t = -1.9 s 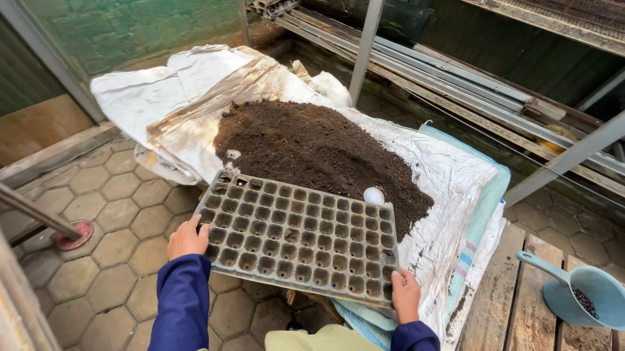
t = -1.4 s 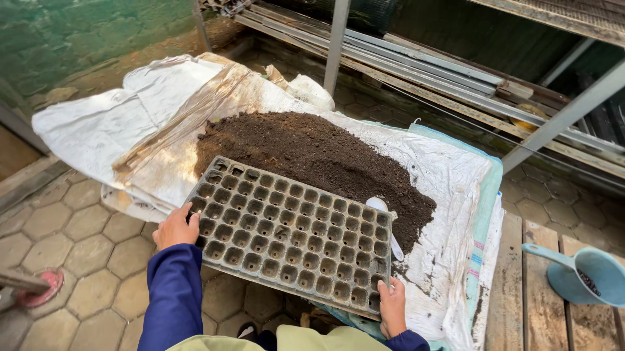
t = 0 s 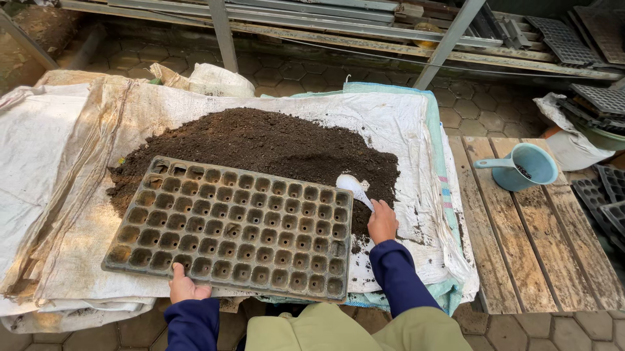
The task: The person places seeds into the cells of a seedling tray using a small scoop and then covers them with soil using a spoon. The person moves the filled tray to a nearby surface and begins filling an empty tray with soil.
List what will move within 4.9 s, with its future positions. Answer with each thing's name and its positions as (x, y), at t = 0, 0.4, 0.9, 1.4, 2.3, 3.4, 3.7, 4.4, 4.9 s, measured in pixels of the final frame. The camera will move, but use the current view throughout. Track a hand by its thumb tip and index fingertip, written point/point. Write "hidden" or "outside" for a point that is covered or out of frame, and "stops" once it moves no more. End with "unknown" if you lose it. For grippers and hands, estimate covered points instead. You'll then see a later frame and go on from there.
dark plastic seedling tray: (237, 226) (239, 225) (241, 228) (255, 222) (258, 217) (251, 221) (253, 223) (255, 220) (257, 219)
white plastic spoon: (358, 192) (364, 182) (344, 138) (321, 162) (197, 155) (303, 154) (283, 152) (184, 178) (205, 192)
left hand: (206, 275)/(179, 256) (177, 263)/(185, 262) (178, 264)/(186, 259) (196, 256)/(196, 264) (209, 255)/(209, 262) (203, 257)/(205, 257) (200, 256)/(205, 254) (204, 252)/(200, 266) (204, 252)/(203, 262)
right hand: (374, 214)/(374, 201) (375, 207)/(376, 190) (352, 151)/(352, 141) (329, 164)/(325, 159) (223, 162)/(219, 155) (315, 162)/(311, 158) (299, 160)/(293, 155) (213, 180)/(208, 177) (238, 191)/(231, 189)

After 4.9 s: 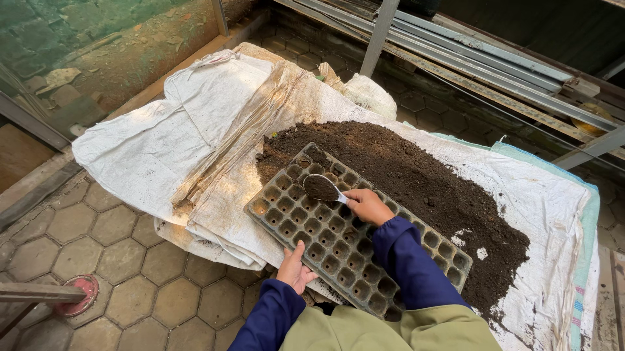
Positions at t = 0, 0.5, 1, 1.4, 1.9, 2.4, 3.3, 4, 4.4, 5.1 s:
white plastic spoon: (331, 193) (316, 184) (424, 187) (412, 195) (363, 190) (304, 191) (307, 199) (345, 201) (416, 191) (373, 195)
left hand: (301, 243)/(289, 249) (304, 242)/(294, 244) (289, 238)/(304, 243) (286, 242)/(306, 242) (289, 242)/(308, 242) (292, 239)/(308, 243) (289, 236)/(308, 239) (288, 237)/(306, 239) (285, 240)/(304, 240) (280, 241)/(299, 243)
right hand: (348, 202)/(341, 197) (333, 195)/(326, 185) (433, 196)/(431, 189) (418, 205)/(413, 202) (381, 201)/(372, 196) (320, 199)/(314, 193) (325, 207)/(318, 200) (359, 216)/(354, 205) (424, 205)/(422, 200) (389, 207)/(382, 202)

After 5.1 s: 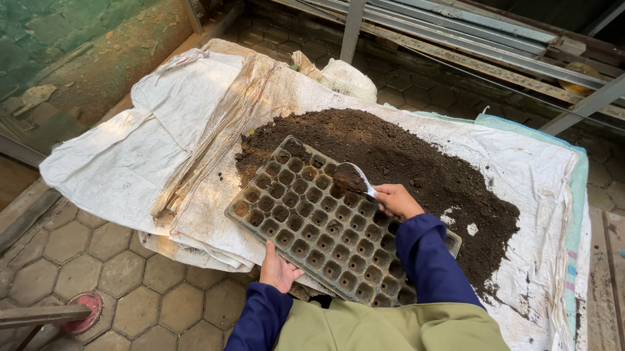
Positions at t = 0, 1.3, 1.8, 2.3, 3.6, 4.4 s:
white plastic spoon: (361, 184) (371, 199) (380, 204) (394, 182) (330, 186) (421, 186)
right hand: (378, 195)/(371, 191) (389, 211)/(382, 205) (401, 217)/(394, 205) (407, 194)/(402, 190) (346, 198)/(342, 189) (434, 204)/(430, 196)

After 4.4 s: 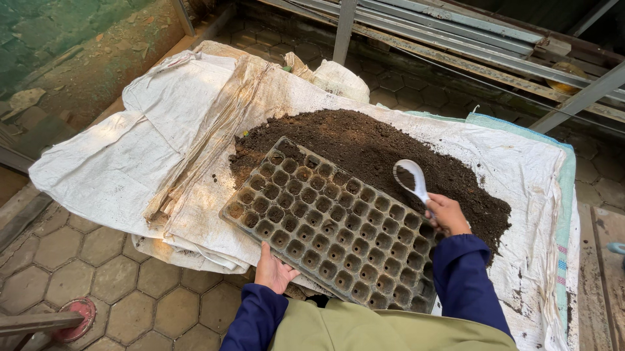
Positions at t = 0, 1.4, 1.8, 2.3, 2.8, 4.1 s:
white plastic spoon: (416, 185) (324, 203) (306, 221) (288, 223) (325, 233) (336, 219)
right hand: (429, 203)/(425, 196) (340, 214)/(337, 206) (323, 229)/(319, 222) (308, 232)/(302, 223) (342, 246)/(336, 235) (353, 237)/(349, 223)

